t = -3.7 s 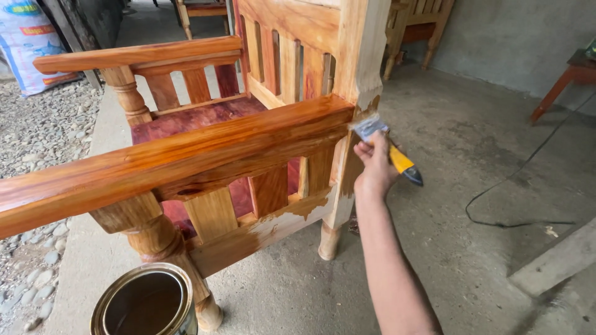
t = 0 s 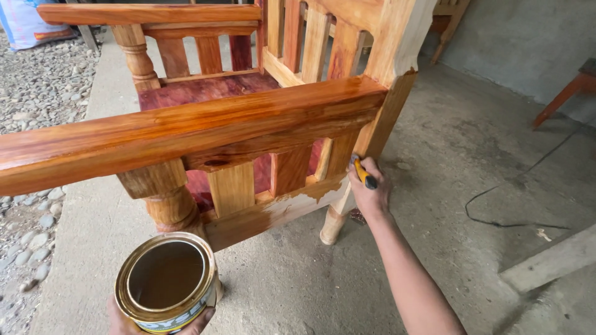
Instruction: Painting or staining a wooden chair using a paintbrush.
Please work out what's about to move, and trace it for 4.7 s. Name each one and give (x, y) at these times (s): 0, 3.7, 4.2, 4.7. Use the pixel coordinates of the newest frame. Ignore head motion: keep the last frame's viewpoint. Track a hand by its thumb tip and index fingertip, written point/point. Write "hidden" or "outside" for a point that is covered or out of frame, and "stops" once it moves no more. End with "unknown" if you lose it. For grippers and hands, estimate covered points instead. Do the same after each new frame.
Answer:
yellow-handled paintbrush: (361, 171) (341, 218) (340, 223) (325, 234)
right hand: (355, 163)/(362, 167) (331, 213)/(332, 215) (334, 219)/(337, 222) (316, 227)/(321, 228)

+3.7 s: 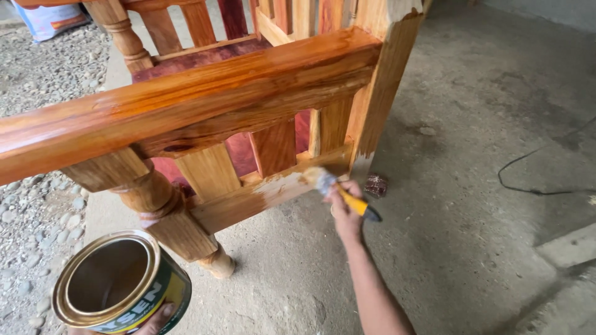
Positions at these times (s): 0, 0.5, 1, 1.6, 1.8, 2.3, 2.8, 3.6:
yellow-handled paintbrush: (344, 195) (344, 199) (327, 212) (298, 223) (321, 213) (274, 234) (339, 200) (346, 196)
open green varnish can: hidden hidden (104, 302) (101, 301) (93, 302) (91, 310) stops
right hand: (333, 189)/(334, 191) (338, 195)/(341, 198) (318, 204)/(323, 205) (288, 222)/(293, 222) (315, 207)/(319, 208) (265, 227)/(271, 226) (324, 195)/(329, 195) (331, 189)/(336, 190)

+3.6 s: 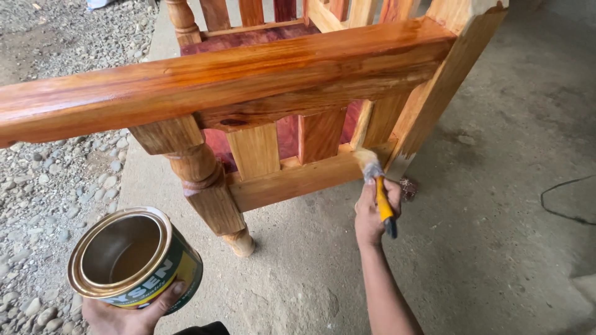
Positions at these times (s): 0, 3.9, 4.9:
yellow-handled paintbrush: (380, 191) (286, 141) outside
right hand: (366, 182)/(370, 184) (272, 134)/(279, 136) outside

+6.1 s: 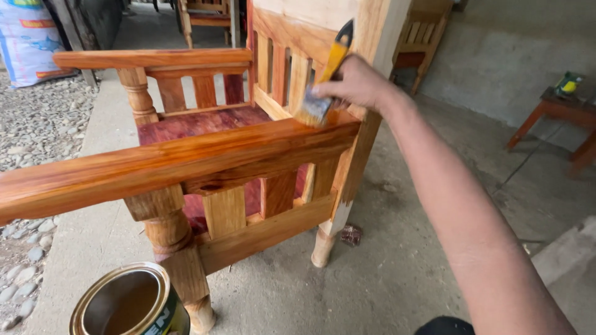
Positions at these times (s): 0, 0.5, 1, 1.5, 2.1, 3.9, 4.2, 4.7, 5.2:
yellow-handled paintbrush: (328, 76) (368, 157) (321, 274) outside outside (250, 311) outside outside (225, 334)
open green varnish can: hidden (132, 327) outside outside outside outside stops
right hand: (319, 97)/(326, 96) (352, 155)/(354, 158) (311, 265)/(314, 269) outside outside (238, 310)/(239, 313) outside (217, 334)/(215, 329) (217, 332)/(216, 324)

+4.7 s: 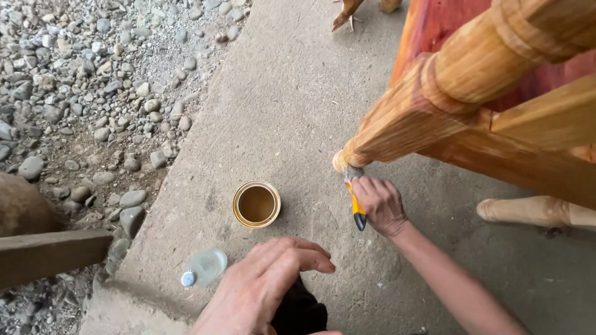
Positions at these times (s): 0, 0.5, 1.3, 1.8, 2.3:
yellow-handled paintbrush: (356, 195) (362, 199) (348, 195) (319, 183) (327, 198)
left hand: (322, 315)/(322, 266) (291, 294)/(308, 273) (321, 323)/(299, 268) (315, 321)/(296, 260) (269, 259)/(278, 253)
right hand: (353, 190)/(354, 184) (356, 189)/(359, 182) (345, 185)/(349, 181) (325, 175)/(324, 173) (336, 188)/(333, 185)

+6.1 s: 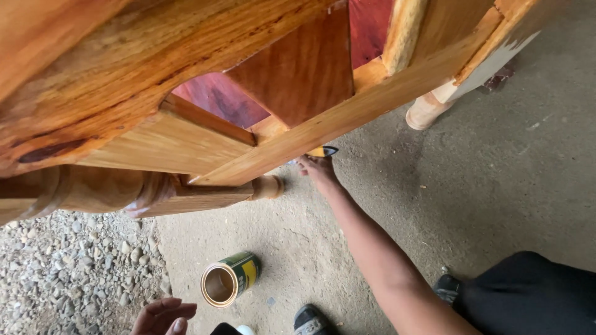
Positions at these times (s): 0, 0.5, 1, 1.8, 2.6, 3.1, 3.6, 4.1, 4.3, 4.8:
yellow-handled paintbrush: (309, 154) (301, 171) (270, 177) (273, 212) (228, 264) (219, 228) (222, 227) (224, 238) (227, 231) (230, 215)
right hand: (297, 153)/(295, 160) (294, 169)/(294, 171) (268, 157)/(269, 157) (260, 208)/(266, 214) (228, 263)/(220, 249) (223, 219)/(225, 217) (225, 216)/(228, 219) (222, 222)/(227, 224) (226, 214)/(227, 218) (233, 212)/(234, 210)

